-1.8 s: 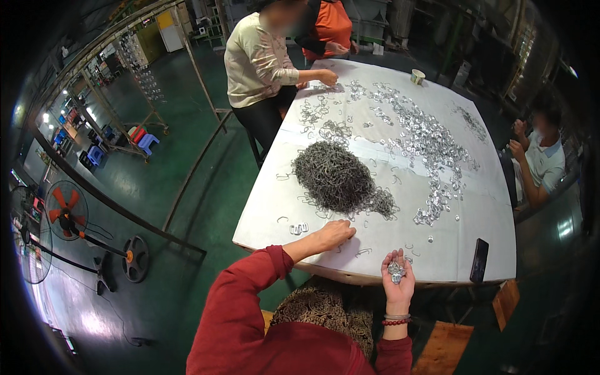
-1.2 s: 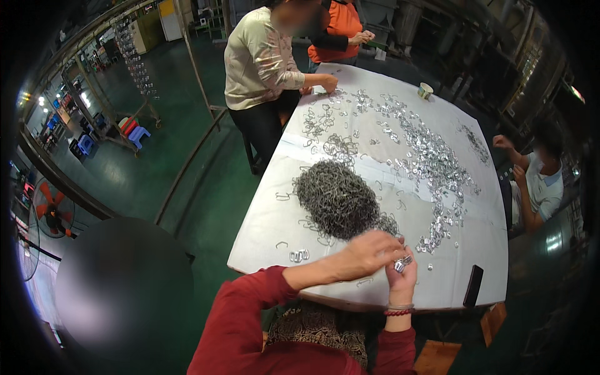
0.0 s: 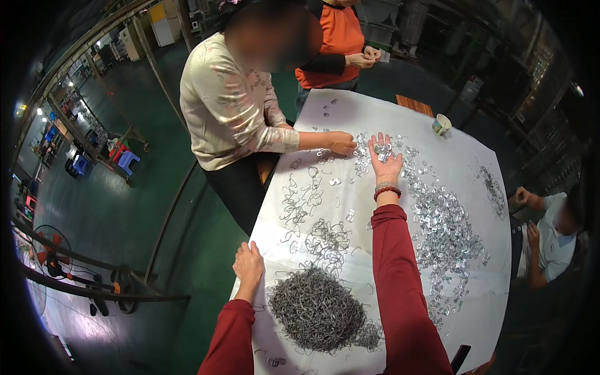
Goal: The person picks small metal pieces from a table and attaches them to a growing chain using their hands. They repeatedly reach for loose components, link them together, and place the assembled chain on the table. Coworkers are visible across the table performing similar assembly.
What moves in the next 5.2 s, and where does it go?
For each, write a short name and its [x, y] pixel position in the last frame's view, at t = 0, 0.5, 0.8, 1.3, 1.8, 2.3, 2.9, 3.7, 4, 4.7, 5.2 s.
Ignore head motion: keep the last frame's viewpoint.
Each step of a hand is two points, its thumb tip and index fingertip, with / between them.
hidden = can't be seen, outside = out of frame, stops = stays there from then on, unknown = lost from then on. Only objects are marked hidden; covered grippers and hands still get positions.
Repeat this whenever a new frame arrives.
handful of silver metal buckles: [382, 151] [376, 144] [373, 141] [366, 125] [360, 116] hidden hidden hidden hidden hidden hidden
small pile of silver metal buckles: [431, 315] [431, 315] [431, 315] [431, 315] [431, 315] [431, 315] [431, 315] [426, 283] [418, 315] [425, 316] [425, 330]

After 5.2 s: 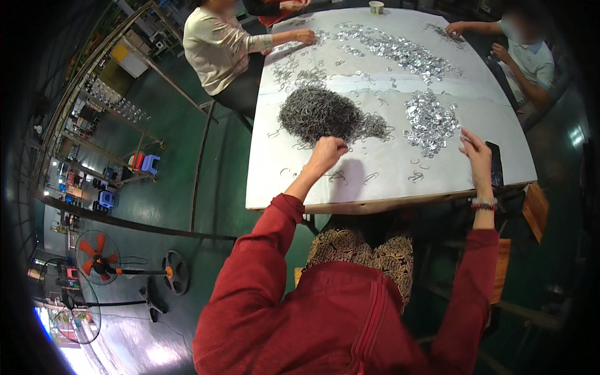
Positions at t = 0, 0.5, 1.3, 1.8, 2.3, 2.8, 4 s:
chain of wire hooks and silver buckles: hidden hidden hidden hidden hidden [430, 177] [429, 190]
left hand: [346, 148]/[345, 146] [367, 156]/[367, 153] [385, 137]/[383, 136] [365, 112]/[364, 109] [362, 133]/[360, 131] [392, 182]/[390, 182] [414, 189]/[412, 190]
right hand: [466, 143]/[463, 131] [481, 232]/[481, 225] [476, 235]/[475, 228] [434, 163]/[435, 156] [435, 161]/[436, 156] [435, 180]/[434, 174] [432, 195]/[435, 194]

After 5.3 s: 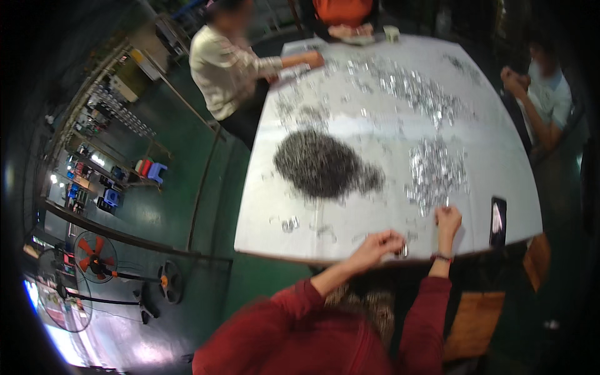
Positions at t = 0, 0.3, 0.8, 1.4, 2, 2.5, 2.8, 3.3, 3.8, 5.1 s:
chain of wire hooks and silver buckles: [404, 249] [403, 253] [415, 261] [414, 272] [414, 284] [416, 273] [411, 269] [411, 271] [425, 262] [412, 284]
silver metal buckle: [446, 205] [432, 225] [419, 255] [416, 269] hidden hidden hidden hidden hidden hidden
silver metal buckle: hidden hidden hidden hidden hidden hidden [432, 213] [433, 222] [426, 259] [415, 283]
left hand: [400, 245]/[402, 245] [401, 246]/[404, 248] [407, 264]/[408, 263] [379, 202]/[376, 199] [411, 278]/[413, 271] [411, 272]/[414, 267] [404, 271]/[406, 268] [403, 275]/[405, 271] [416, 269]/[417, 265] [388, 230]/[388, 226]
right hand: [437, 208]/[440, 210] [435, 227]/[436, 221] [421, 259]/[423, 254] [420, 273]/[422, 269] [416, 281]/[418, 279] [417, 277]/[419, 273] [431, 221]/[433, 214] [437, 225]/[436, 219] [430, 263]/[432, 257] [418, 286]/[419, 283]

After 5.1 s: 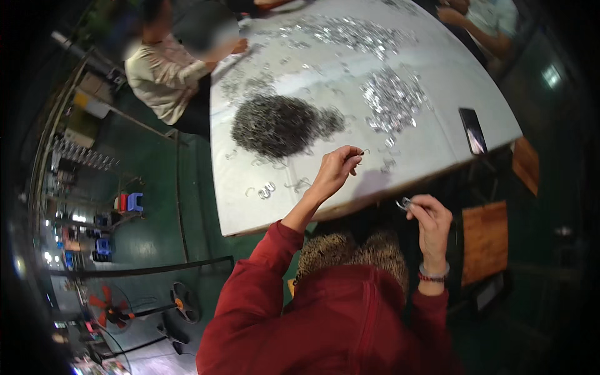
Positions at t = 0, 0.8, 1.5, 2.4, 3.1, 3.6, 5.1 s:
chain of wire hooks and silver buckles: [404, 204] [402, 198] [391, 193] [398, 193] [398, 197] [402, 198] [400, 206]
left hand: [360, 160]/[359, 157] [395, 201]/[395, 195] [389, 203]/[389, 197] [397, 204]/[394, 198] [395, 206]/[393, 200] [399, 208]/[397, 203] [397, 215]/[397, 207]
right hand: [411, 205]/[411, 202] [409, 198]/[409, 191] [404, 142]/[402, 135] [421, 132]/[419, 130] [418, 136]/[414, 131] [426, 134]/[423, 131] [411, 132]/[409, 132]

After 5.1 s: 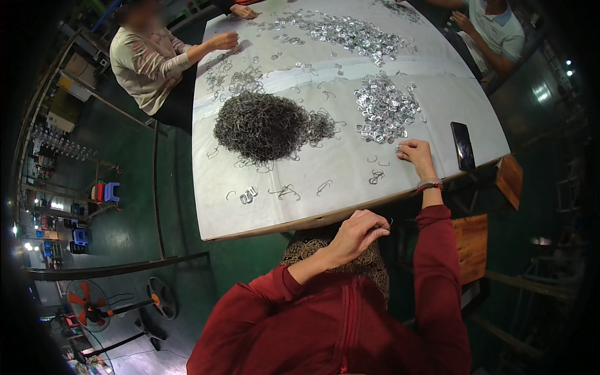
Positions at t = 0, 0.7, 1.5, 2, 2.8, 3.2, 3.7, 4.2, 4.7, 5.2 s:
chain of wire hooks and silver buckles: [390, 225] [389, 227] [396, 223] [396, 218] [400, 220] [404, 216] [445, 205] [435, 212] [423, 213] [369, 153]
silver metal buckle: [399, 150] [406, 150] [408, 140] [400, 183] [401, 216] [408, 217] [459, 206] [454, 208] [449, 202] [385, 140]
left hand: [386, 234]/[386, 226] [386, 236]/[386, 230] [392, 233]/[391, 227] [392, 229]/[392, 221] [391, 232]/[391, 222] [343, 131]/[342, 127] [333, 138]/[335, 124] [336, 144]/[334, 142] [327, 134]/[329, 127] [325, 120]/[326, 122]
right hand: [401, 145]/[399, 145] [410, 145]/[408, 148] [406, 144]/[405, 138] [404, 182]/[402, 175] [406, 221]/[406, 215] [413, 220]/[415, 217] [460, 207]/[465, 204] [457, 211]/[462, 204] [452, 205]/[457, 198] [393, 146]/[393, 133]

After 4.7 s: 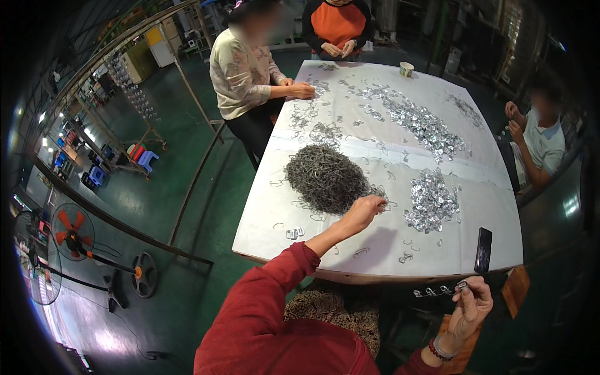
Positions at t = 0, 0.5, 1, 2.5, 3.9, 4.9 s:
chain of wire hooks and silver buckles: [439, 291] [415, 234] [415, 228] [251, 57] [246, 72] [256, 84]
silver metal buckle: [461, 286] [430, 227] hidden hidden hidden hidden
thin wire hook: [388, 203] [392, 200] [414, 224] hidden hidden hidden
left hand: [380, 209]/[383, 203] [389, 197]/[388, 199] [419, 231]/[415, 221] [235, 44]/[223, 50] [220, 50]/[219, 49] [214, 53]/[216, 51]
right hand: [463, 289]/[468, 283] [435, 233]/[438, 224] [422, 229]/[424, 224] [414, 112]/[401, 103] [384, 145]/[385, 134] [427, 179]/[423, 174]

